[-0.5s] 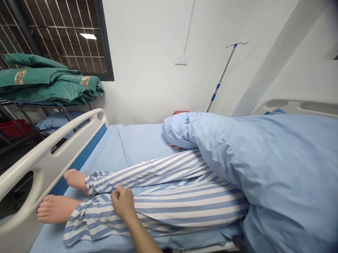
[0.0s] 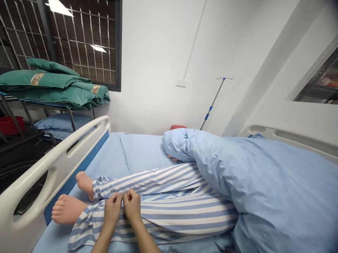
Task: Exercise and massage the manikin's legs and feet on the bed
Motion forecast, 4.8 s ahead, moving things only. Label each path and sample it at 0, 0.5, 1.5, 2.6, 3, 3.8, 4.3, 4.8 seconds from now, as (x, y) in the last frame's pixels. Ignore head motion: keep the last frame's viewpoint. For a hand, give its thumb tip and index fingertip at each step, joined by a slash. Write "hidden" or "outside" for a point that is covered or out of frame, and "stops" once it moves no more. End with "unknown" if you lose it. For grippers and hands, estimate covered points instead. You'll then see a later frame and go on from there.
left hand: (122, 194)/(121, 205) (121, 199)/(123, 195) (135, 189)/(137, 196) (150, 192)/(151, 199) (154, 193)/(154, 200) (163, 196)/(163, 205) (178, 190)/(177, 199) (178, 195)/(178, 203)
right hand: (127, 194)/(128, 201) (127, 192)/(128, 200) (139, 187)/(136, 198) (157, 190)/(155, 200) (160, 195)/(158, 205) (172, 194)/(170, 202) (182, 191)/(178, 199) (183, 191)/(182, 200)

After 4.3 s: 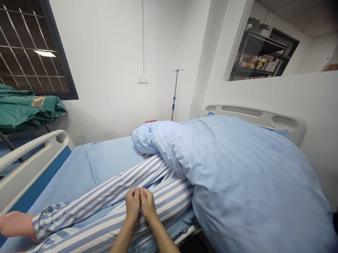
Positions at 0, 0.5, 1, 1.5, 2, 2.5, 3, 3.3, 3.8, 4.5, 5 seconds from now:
left hand: (138, 188)/(139, 198) (140, 193)/(141, 201) (147, 185)/(148, 194) (150, 189)/(152, 195) (154, 182)/(156, 190) (159, 183)/(162, 187) (165, 179)/(167, 186) (166, 181)/(168, 186) (169, 187)/(172, 192) (65, 227)/(62, 240) (67, 227)/(69, 233)
right hand: (141, 189)/(139, 198) (142, 188)/(143, 198) (152, 183)/(152, 192) (151, 185)/(153, 193) (159, 181)/(161, 191) (159, 180)/(163, 188) (170, 176)/(169, 184) (170, 175)/(172, 184) (173, 175)/(176, 183) (172, 177)/(176, 183) (143, 176)/(148, 183)

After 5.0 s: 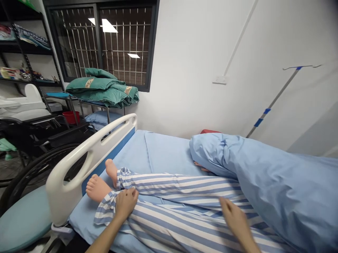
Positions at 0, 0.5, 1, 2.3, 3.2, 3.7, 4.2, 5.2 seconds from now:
left hand: (134, 190)/(134, 196) (131, 192)/(133, 191) (137, 182)/(137, 191) (143, 188)/(143, 196) (153, 189)/(152, 196) (154, 192)/(152, 201) (164, 190)/(163, 198) (170, 190)/(169, 200)
right hand: (216, 197)/(219, 207) (136, 187)/(132, 197) (141, 184)/(134, 192) (145, 187)/(140, 195) (154, 188)/(149, 197) (158, 192)/(157, 203) (166, 192)/(164, 201) (175, 196)/(174, 208)

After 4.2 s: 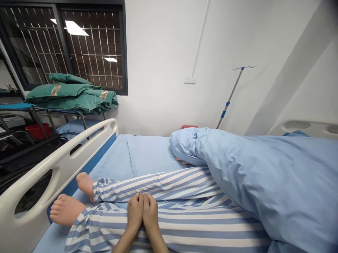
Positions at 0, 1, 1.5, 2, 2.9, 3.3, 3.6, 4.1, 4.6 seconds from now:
left hand: (142, 193)/(142, 202) (148, 192)/(147, 202) (155, 197)/(156, 206) (161, 198)/(160, 209) (169, 204)/(170, 214) (177, 199)/(176, 211) (180, 203)/(180, 214) (183, 205)/(181, 216) (193, 202)/(194, 213)
right hand: (144, 194)/(143, 205) (153, 197)/(153, 209) (160, 194)/(161, 206) (170, 198)/(173, 211) (175, 202)/(179, 214) (182, 201)/(186, 214) (183, 200)/(187, 213) (190, 205)/(194, 217) (198, 203)/(200, 216)

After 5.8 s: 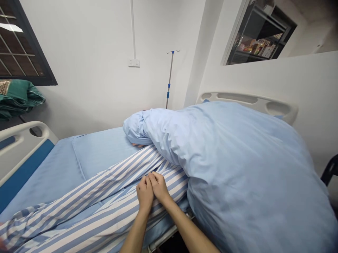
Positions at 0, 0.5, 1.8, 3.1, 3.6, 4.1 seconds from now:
left hand: (148, 176)/(151, 185) (152, 175)/(153, 184) (162, 172)/(165, 179) (51, 227)/(56, 229) (49, 229)/(56, 228) (52, 233)/(59, 232)
right hand: (150, 173)/(153, 183) (156, 171)/(158, 181) (164, 165)/(168, 174) (163, 170)/(168, 175) (52, 211)/(56, 206) (28, 244)/(29, 221)

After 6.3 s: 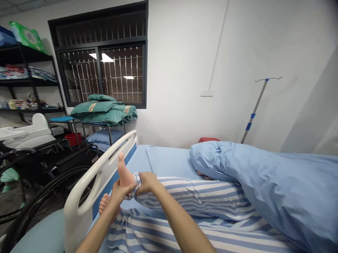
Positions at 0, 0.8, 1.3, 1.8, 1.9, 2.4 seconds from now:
manikin leg in striped pajamas: (182, 195) (186, 164) (182, 197) (182, 192) (184, 189) (199, 159)
left hand: (135, 181)/(130, 178) (177, 126)/(165, 124) unknown
right hand: (136, 195)/(138, 179) (171, 144)/(169, 136) (134, 200)/(138, 186) (138, 188)/(141, 174) (140, 181)/(143, 169) (185, 134)/(182, 128)

